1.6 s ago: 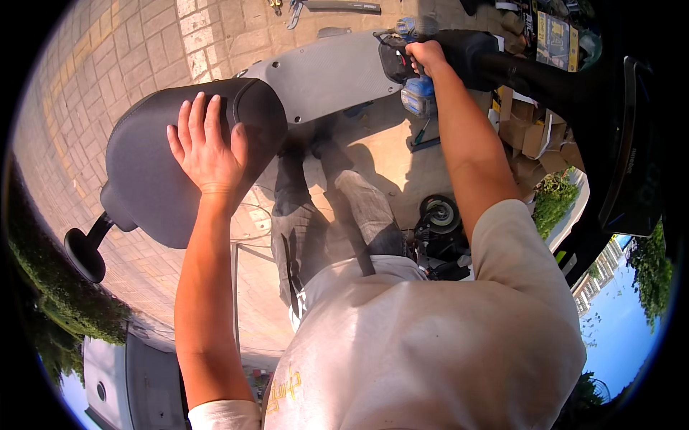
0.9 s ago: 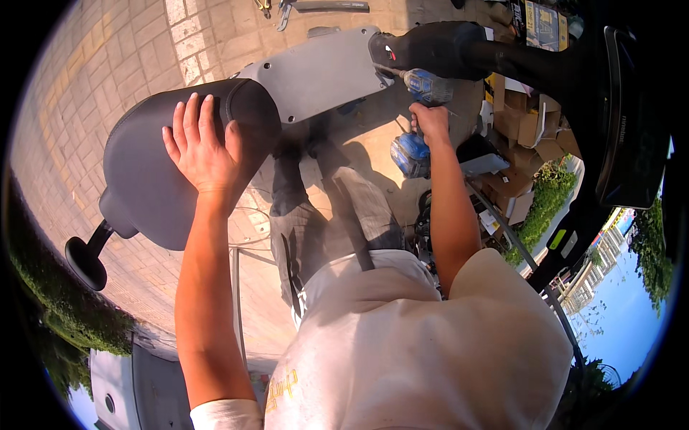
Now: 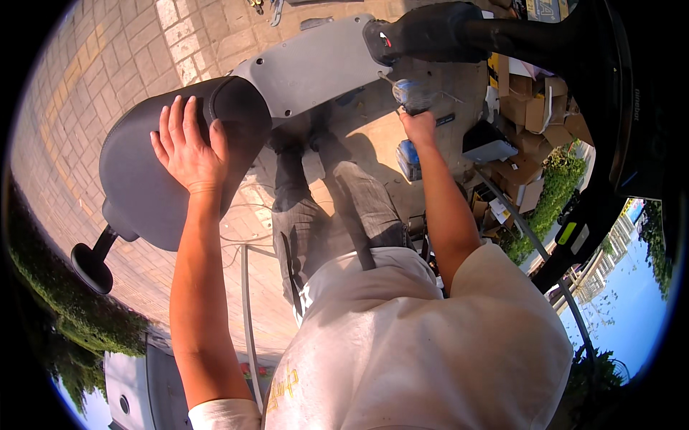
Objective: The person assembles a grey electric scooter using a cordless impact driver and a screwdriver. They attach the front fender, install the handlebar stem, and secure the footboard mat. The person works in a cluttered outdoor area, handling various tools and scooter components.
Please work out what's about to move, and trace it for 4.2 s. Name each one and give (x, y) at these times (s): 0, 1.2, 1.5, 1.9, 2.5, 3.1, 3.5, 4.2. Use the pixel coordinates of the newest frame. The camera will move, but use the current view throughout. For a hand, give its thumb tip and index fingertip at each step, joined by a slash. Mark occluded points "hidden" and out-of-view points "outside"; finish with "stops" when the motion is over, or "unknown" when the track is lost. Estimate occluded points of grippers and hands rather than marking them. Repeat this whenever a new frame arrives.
blue cordless impact driver: (411, 120) (428, 109) (423, 111) (420, 109) (435, 102) (443, 187) (447, 155) (430, 103)
right hand: (402, 114)/(409, 117) (417, 99)/(419, 102) (411, 103)/(415, 108) (411, 104)/(415, 110) (428, 104)/(433, 104) (444, 187)/(445, 187) (454, 157)/(454, 156) (443, 99)/(440, 99)

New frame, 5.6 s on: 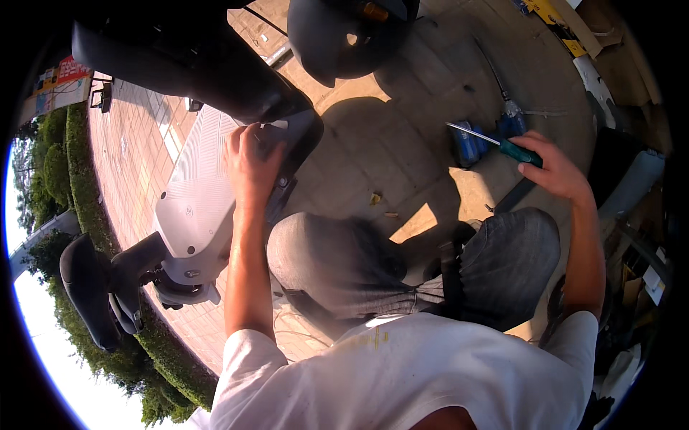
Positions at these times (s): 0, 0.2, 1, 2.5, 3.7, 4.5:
blue cordless impact driver: (493, 134) (493, 134) (488, 135) (109, 201) (85, 254) (446, 90)
green-handled screwdriver: (508, 148) (354, 85) hidden (387, 213) stops
left hand: (278, 145)/(263, 126) (267, 168)/(256, 149) (279, 161)/(262, 147) (260, 146)/(263, 121) (255, 151)/(257, 131) (290, 136)/(276, 115)
right hand: (524, 168)/(516, 144) (373, 102)/(362, 65) (486, 124)/(489, 134) (146, 132)/(159, 81) (116, 156)/(130, 127) (443, 87)/(451, 81)

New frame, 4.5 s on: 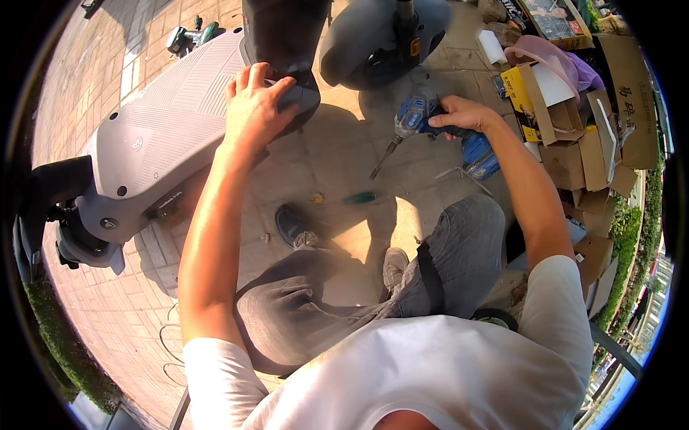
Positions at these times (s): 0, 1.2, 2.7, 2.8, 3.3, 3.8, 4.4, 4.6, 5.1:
blue cordless impact driver: (444, 127) (441, 129) (441, 129) (441, 129) (441, 129) (429, 142) (488, 78) (419, 3) outside
left hand: (291, 107)/(291, 82) (282, 107)/(292, 85) (284, 108)/(289, 91) (285, 108)/(289, 91) (262, 120)/(257, 97) (274, 113)/(261, 95) (264, 96)/(264, 78) (251, 102)/(267, 71) (259, 104)/(274, 83)
right hand: (431, 124)/(434, 123) (302, 126)/(297, 102) (312, 117)/(306, 105) (318, 111)/(305, 98) (407, 117)/(417, 118) (433, 153)/(433, 136) (506, 98)/(497, 59) (463, 34)/outside outside

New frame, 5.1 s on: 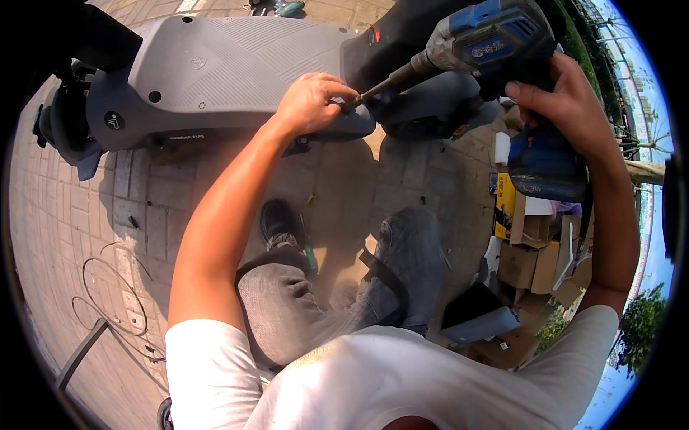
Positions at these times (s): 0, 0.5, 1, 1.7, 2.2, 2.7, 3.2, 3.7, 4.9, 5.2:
blue cordless impact driver: (522, 86) (496, 60) (516, 68) (518, 73) (511, 58) (534, 273) (444, 311) (439, 319) stops
left hand: (333, 103)/(354, 94) (324, 105)/(340, 97) (333, 103)/(349, 96) (336, 103)/(351, 94) (328, 106)/(340, 97) (314, 101)/(332, 92) (311, 87)/(309, 57) (308, 80)/(302, 49) (512, 313)/(519, 289) (499, 308)/(504, 299)
right hand: (511, 91)/(508, 71) (487, 84)/(476, 46) (487, 66)/(490, 72) (496, 69)/(494, 72) (521, 65)/(514, 49) (503, 259)/(504, 258) (428, 304)/(423, 302) (451, 321)/(443, 323) (425, 310)/(424, 304) (422, 327)/(418, 314)

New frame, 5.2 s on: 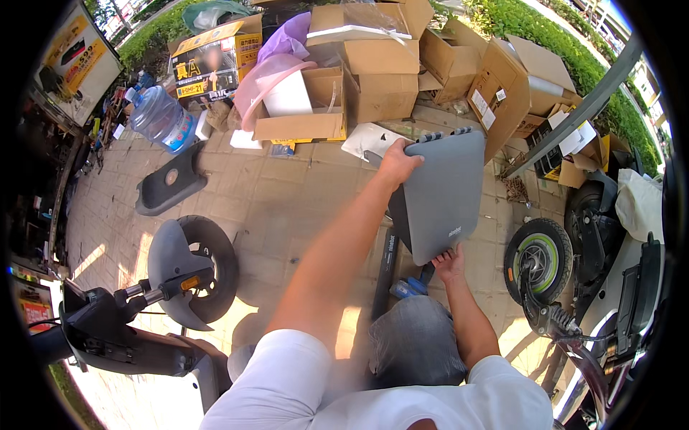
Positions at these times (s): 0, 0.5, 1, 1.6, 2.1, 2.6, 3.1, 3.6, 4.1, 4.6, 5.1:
blue cordless impact driver: (417, 282) (417, 282) (417, 282) (417, 282) (417, 282) (417, 282) (417, 282) (417, 282) (417, 282) (417, 282) (435, 260)
grey and black scooter basket with mounting arms: (436, 193) (376, 61) hidden hidden hidden hidden hidden (36, 271) (49, 275) (80, 333) (80, 333)
left hand: (425, 159)/(415, 146) (476, 229)/(452, 83) unknown
right hand: (458, 242)/(444, 242) (460, 154)/(435, 142) (266, 16)/(205, 16) unknown

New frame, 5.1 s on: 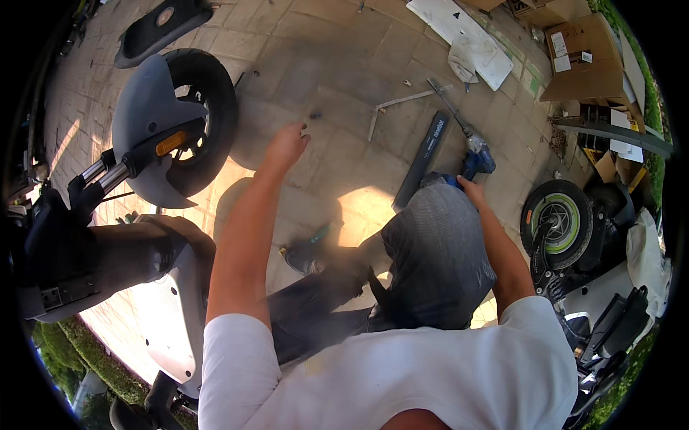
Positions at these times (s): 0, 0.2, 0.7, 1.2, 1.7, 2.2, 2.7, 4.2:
blue cordless impact driver: (472, 167) (466, 177) (518, 160) (452, 305) (336, 307) (289, 361) (252, 380) (242, 427)
small dark bolt: (315, 115) (315, 115) (326, 116) (66, 256) (80, 294) (54, 273) (51, 274) hidden
left hand: (308, 138)/(304, 127) (316, 119)/(315, 110) (325, 122)/(327, 118) (65, 272)/(67, 255) (80, 310)/(78, 295) (62, 288)/(60, 269) (60, 288)/(55, 270) unknown
right hand: (460, 176)/(466, 175) (466, 171)/(467, 171) (525, 139)/(519, 140) (449, 261)/(402, 167) (352, 276)/(336, 267) (291, 279)/(262, 277) (262, 322)/(234, 296) (271, 384)/(222, 346)

